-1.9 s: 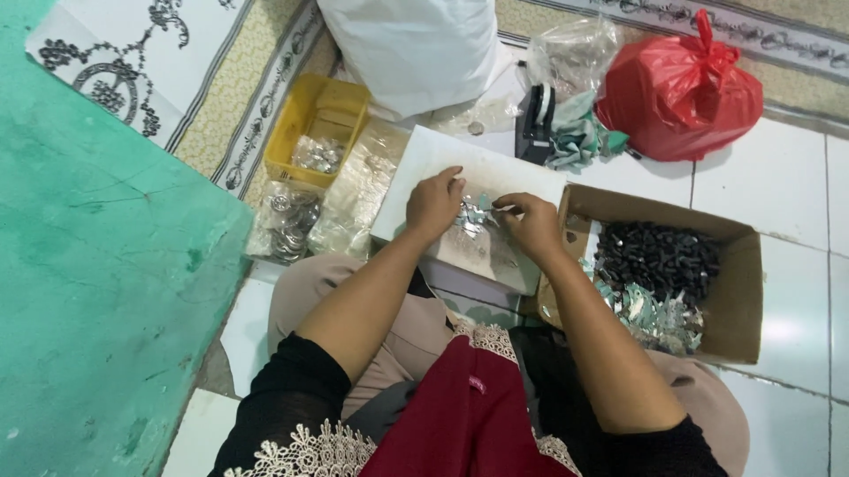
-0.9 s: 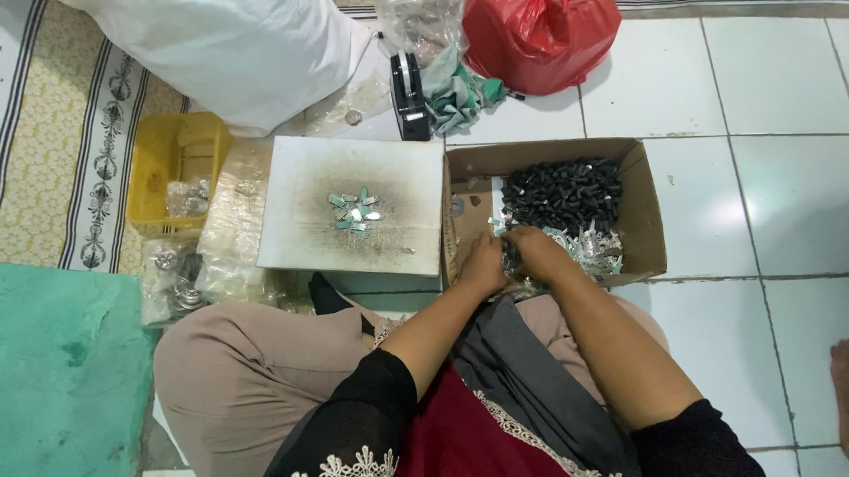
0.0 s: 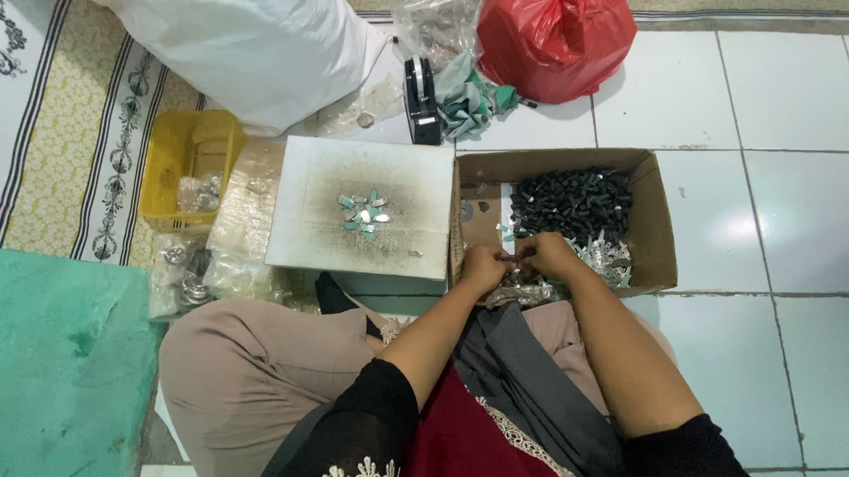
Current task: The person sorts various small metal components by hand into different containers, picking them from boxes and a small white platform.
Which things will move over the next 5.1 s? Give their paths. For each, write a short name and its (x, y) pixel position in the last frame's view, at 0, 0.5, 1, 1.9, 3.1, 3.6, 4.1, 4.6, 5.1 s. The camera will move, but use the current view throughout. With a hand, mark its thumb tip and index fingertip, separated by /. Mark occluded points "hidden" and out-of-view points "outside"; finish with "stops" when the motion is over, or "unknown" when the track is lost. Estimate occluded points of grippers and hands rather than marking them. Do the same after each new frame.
handful of small silver and green metal pieces: (513, 265) (518, 249) (516, 232) (355, 210) hidden hidden hidden hidden hidden
left hand: (512, 266)/(508, 262) (515, 247)/(508, 242) (512, 226)/(503, 219) (341, 206)/(346, 192) (505, 274)/(499, 260) (504, 276)/(503, 269) (506, 260)/(502, 248) (500, 244)/(504, 234) (510, 252)/(506, 235)
right hand: (520, 264)/(518, 258) (520, 245)/(523, 234) (519, 229)/(523, 218) (366, 208)/(351, 197) (517, 269)/(513, 258) (520, 272)/(511, 264) (518, 264)/(512, 251) (523, 245)/(519, 233) (519, 242)/(518, 234)

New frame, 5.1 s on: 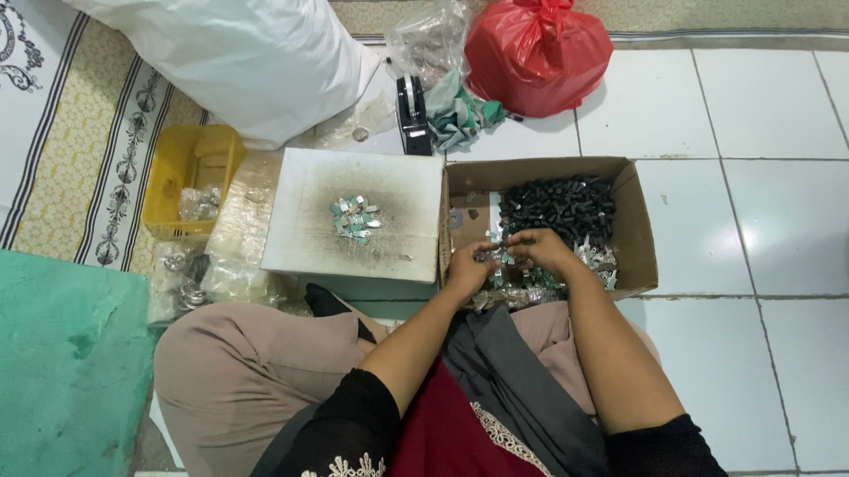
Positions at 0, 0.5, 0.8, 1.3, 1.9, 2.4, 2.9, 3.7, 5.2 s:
handful of small silver and green metal pieces: (500, 257) (499, 252) (500, 256) (499, 255) (497, 232) (375, 215) (354, 223) hidden hidden
handful of small silver and green metal pieces: hidden hidden hidden hidden hidden hidden hidden (498, 271) (502, 245)
left hand: (499, 261)/(495, 245) (496, 259)/(495, 243) (496, 260)/(496, 245) (497, 253)/(496, 242) (488, 228)/(488, 214) (370, 218)/(367, 197) (336, 197)/(333, 173) (490, 284)/(487, 276) (496, 252)/(498, 243)
right hand: (507, 251)/(506, 244) (503, 247)/(503, 244) (500, 252)/(503, 245) (506, 249)/(507, 241) (506, 224)/(510, 217) (379, 212)/(386, 201) (411, 197)/(404, 185) (505, 283)/(503, 265) (505, 245)/(510, 231)

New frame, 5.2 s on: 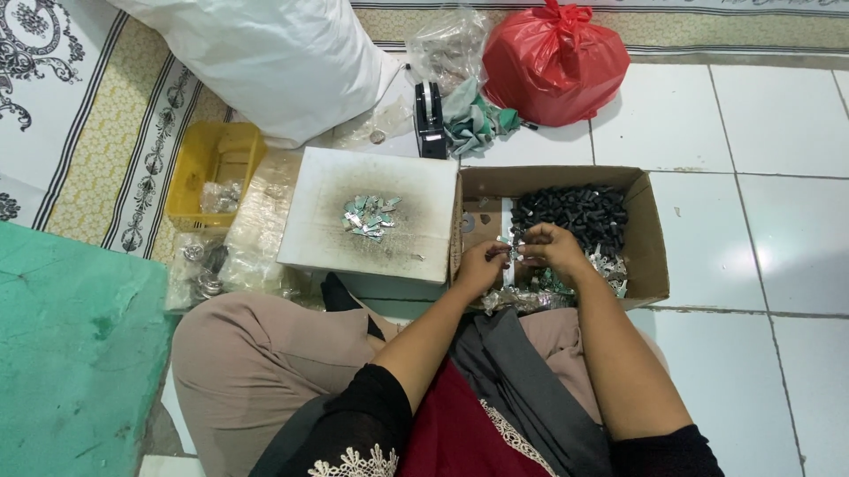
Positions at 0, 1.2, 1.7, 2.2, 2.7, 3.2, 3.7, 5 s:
handful of small silver and green metal pieces: (515, 250) (498, 228) (367, 206) (365, 221) hidden hidden hidden hidden
left hand: (508, 257)/(510, 248) (492, 230)/(490, 216) (366, 209)/(367, 193) (350, 190)/(352, 173) (496, 270)/(499, 269) (490, 269)/(485, 267) (489, 267)/(488, 266) (508, 296)/(501, 294)
right hand: (518, 250)/(523, 237) (499, 230)/(509, 207) (371, 206)/(377, 187) (476, 195)/(471, 177) (514, 268)/(507, 261) (509, 272)/(497, 240) (513, 293)/(506, 289) (517, 293)/(517, 282)

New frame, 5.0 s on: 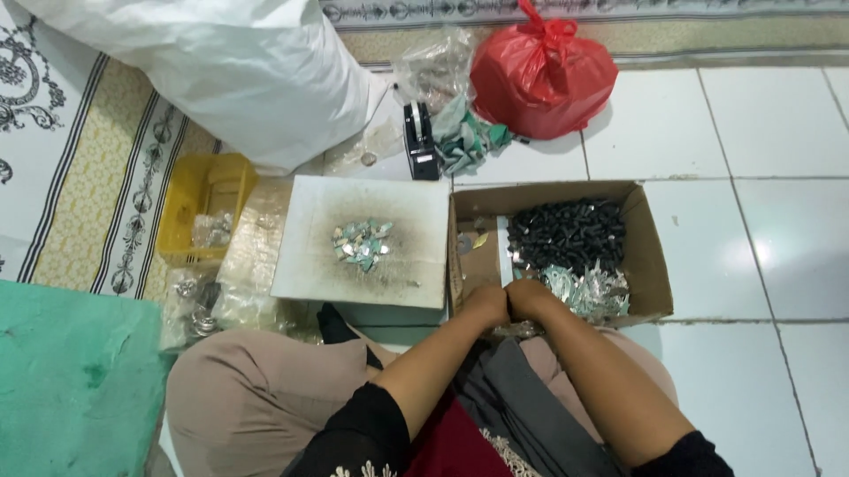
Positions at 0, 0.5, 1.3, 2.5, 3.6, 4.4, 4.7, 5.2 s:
handful of small silver and green metal pieces: hidden hidden (506, 298) (515, 262) (362, 240) hidden hidden hidden
left hand: (508, 318)/(501, 316) (506, 315)/(499, 316) (502, 304)/(495, 307) (515, 262)/(506, 247) (352, 234)/(352, 219) (467, 269)/(478, 249) (527, 306)/(526, 294) (517, 314)/(512, 312)
right hand: (517, 313)/(517, 300) (513, 316)/(514, 305) (512, 311)/(509, 305) (520, 254)/(525, 249) (366, 233)/(358, 221) (535, 271)/(529, 260) (533, 306)/(526, 293) (530, 314)/(528, 310)

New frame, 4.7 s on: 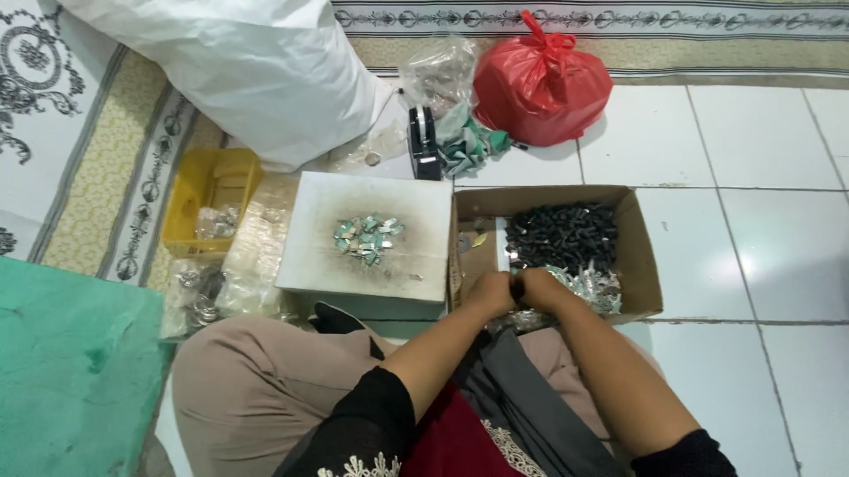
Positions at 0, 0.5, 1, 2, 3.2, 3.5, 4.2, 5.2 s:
left hand: (515, 300)/(515, 289) (506, 308)/(501, 307) (504, 309)/(501, 307) (502, 310)/(499, 312) (499, 312)/(500, 311) (498, 312)/(495, 312) (509, 316)/(515, 313) (512, 317)/(506, 311)
right hand: (521, 301)/(514, 289) (518, 309)/(516, 305) (520, 305)/(515, 302) (515, 313)/(516, 307) (515, 307)/(511, 305) (515, 308)/(510, 310) (512, 310)/(513, 297) (517, 320)/(521, 315)

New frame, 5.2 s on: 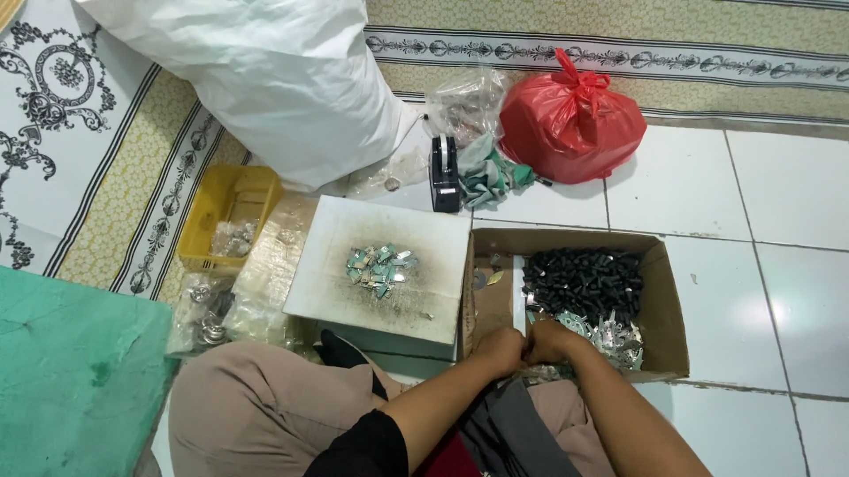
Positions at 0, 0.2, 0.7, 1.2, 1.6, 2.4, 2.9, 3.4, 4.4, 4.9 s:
handful of small silver and green metal pieces: hidden hidden hidden (533, 351) (527, 330) (380, 264) hidden hidden hidden hidden
left hand: (520, 363)/(514, 355) (525, 360)/(519, 356) (530, 362)/(522, 361) (537, 355)/(525, 362) (523, 322)/(521, 327) (363, 245)/(364, 232) (511, 298)/(521, 283) (561, 353)/(555, 321) (559, 337)/(544, 319) (551, 340)/(548, 328)
right hand: (525, 365)/(530, 358) (527, 361)/(532, 357) (538, 364)/(536, 365) (542, 363)/(537, 363) (530, 339)/(529, 336) (398, 269)/(389, 252) (587, 302)/(581, 291) (571, 345)/(582, 336) (595, 337)/(598, 325) (593, 327)/(593, 316)

